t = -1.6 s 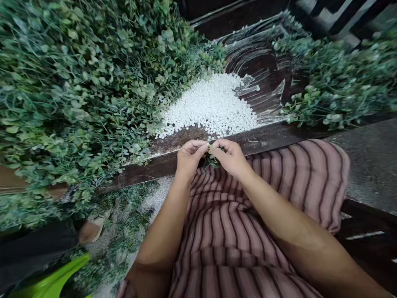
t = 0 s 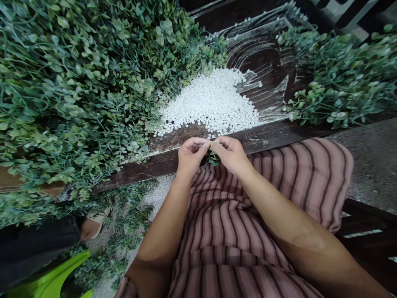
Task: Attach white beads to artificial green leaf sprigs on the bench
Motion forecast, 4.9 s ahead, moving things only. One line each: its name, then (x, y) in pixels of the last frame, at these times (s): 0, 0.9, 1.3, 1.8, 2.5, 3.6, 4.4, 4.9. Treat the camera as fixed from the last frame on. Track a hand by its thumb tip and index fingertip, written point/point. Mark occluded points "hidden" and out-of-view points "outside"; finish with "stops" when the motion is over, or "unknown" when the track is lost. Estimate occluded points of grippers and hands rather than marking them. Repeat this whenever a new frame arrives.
small green leaf sprig: (212, 156) (213, 155) (213, 155) (212, 155) (211, 157) (212, 157) (211, 157) (209, 142)
left hand: (213, 144)/(207, 144) (211, 142)/(206, 143) (212, 143)/(208, 143) (212, 142)/(208, 144) (212, 143)/(209, 140) (213, 146)/(211, 143) (213, 145)/(211, 145) (205, 148)/(198, 140)
right hand: (212, 144)/(218, 153) (212, 144)/(218, 153) (212, 144)/(218, 153) (212, 145)/(216, 153) (212, 145)/(216, 153) (212, 145)/(217, 153) (212, 146)/(214, 153) (217, 138)/(216, 143)

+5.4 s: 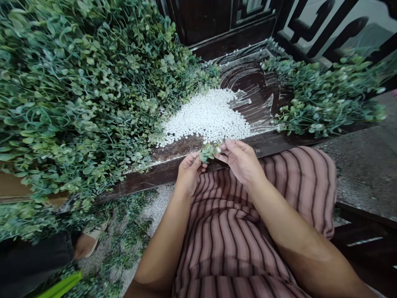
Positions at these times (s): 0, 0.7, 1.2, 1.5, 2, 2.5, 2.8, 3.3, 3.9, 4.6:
small green leaf sprig: (209, 152) (213, 153) (218, 149) (226, 154) (217, 157) (214, 161) (212, 164) stops
left hand: (205, 157)/(202, 156) (219, 162)/(215, 166) (225, 159)/(222, 164) (187, 145)/(188, 143) (195, 139)/(196, 139) (213, 148)/(211, 145) (212, 148)/(212, 146) (211, 147)/(212, 145) (211, 147)/(211, 145) (210, 150)/(213, 149)
right hand: (227, 141)/(225, 151) (219, 143)/(216, 149) (225, 138)/(224, 151) (229, 138)/(228, 148) (218, 148)/(217, 157) (214, 151)/(212, 159) (213, 151)/(212, 159) (213, 152)/(214, 160) (213, 152)/(215, 160) (214, 153)/(219, 160)

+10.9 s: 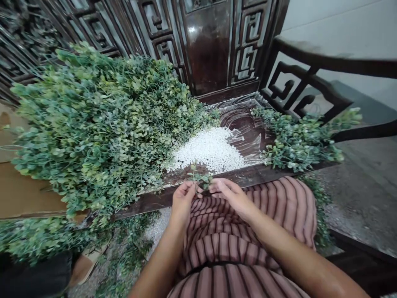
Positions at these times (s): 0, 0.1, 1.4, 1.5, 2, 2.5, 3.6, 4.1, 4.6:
small green leaf sprig: (201, 178) (209, 180) (254, 194) (255, 197) (246, 202) (239, 204) (241, 205) (241, 204) (239, 202)
left hand: (198, 183)/(194, 186) (211, 189)/(206, 193) (209, 175)/(211, 173) (210, 173)/(212, 174) (210, 172)/(212, 173) (236, 191)/(233, 185) (237, 196)/(231, 192) (239, 195)/(232, 193) (232, 192)/(229, 188)
right hand: (217, 182)/(212, 183) (218, 177)/(215, 181) (258, 185)/(254, 188) (258, 187)/(253, 191) (246, 190)/(243, 200) (239, 193)/(235, 201) (239, 199)/(241, 209) (239, 197)/(241, 208) (239, 194)/(235, 200)

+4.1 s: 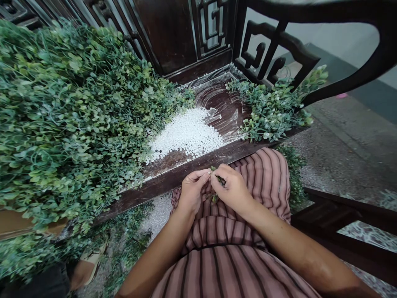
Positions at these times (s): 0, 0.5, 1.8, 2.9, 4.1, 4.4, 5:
small green leaf sprig: (216, 182) (214, 181) (212, 178) (211, 168) (207, 173) (209, 174) (213, 170)
left hand: (212, 174)/(208, 173) (206, 172)/(204, 169) (221, 178)/(217, 182) (184, 157)/(184, 156) (200, 170)/(200, 167) (200, 169)/(201, 167) (203, 171)/(203, 168)
right hand: (213, 176)/(216, 186) (212, 173)/(209, 180) (208, 176)/(204, 170) (211, 164)/(216, 164) (202, 171)/(204, 174) (204, 170)/(206, 174) (208, 166)/(209, 170)

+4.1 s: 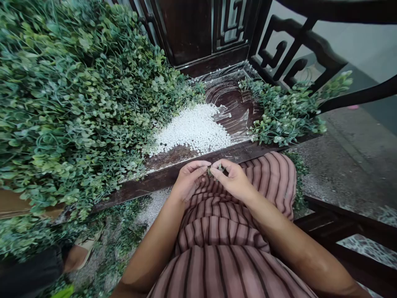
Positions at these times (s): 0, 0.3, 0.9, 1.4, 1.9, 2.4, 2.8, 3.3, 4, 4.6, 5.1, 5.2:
small green leaf sprig: (216, 171) (218, 172) (222, 170) (223, 169) (224, 171) (224, 170) (224, 172) (224, 173) (224, 173) (229, 159) (229, 169) (228, 169)
left hand: (210, 168)/(209, 165) (210, 167)/(210, 165) (212, 169)/(211, 166) (213, 169)/(211, 167) (216, 172)/(214, 171) (212, 168)/(210, 165) (213, 168)/(211, 166) (214, 172)/(211, 172) (215, 172)/(211, 172) (209, 170)/(208, 169) (221, 166)/(219, 166) (222, 166)/(218, 165)
right hand: (211, 169)/(213, 173) (213, 168)/(214, 173) (218, 165)/(218, 169) (218, 165)/(218, 170) (219, 167)/(220, 172) (219, 169)/(220, 171) (218, 170)/(217, 174) (217, 171)/(218, 176) (217, 171)/(218, 177) (240, 149)/(242, 153) (240, 165)/(240, 183) (232, 166)/(236, 179)

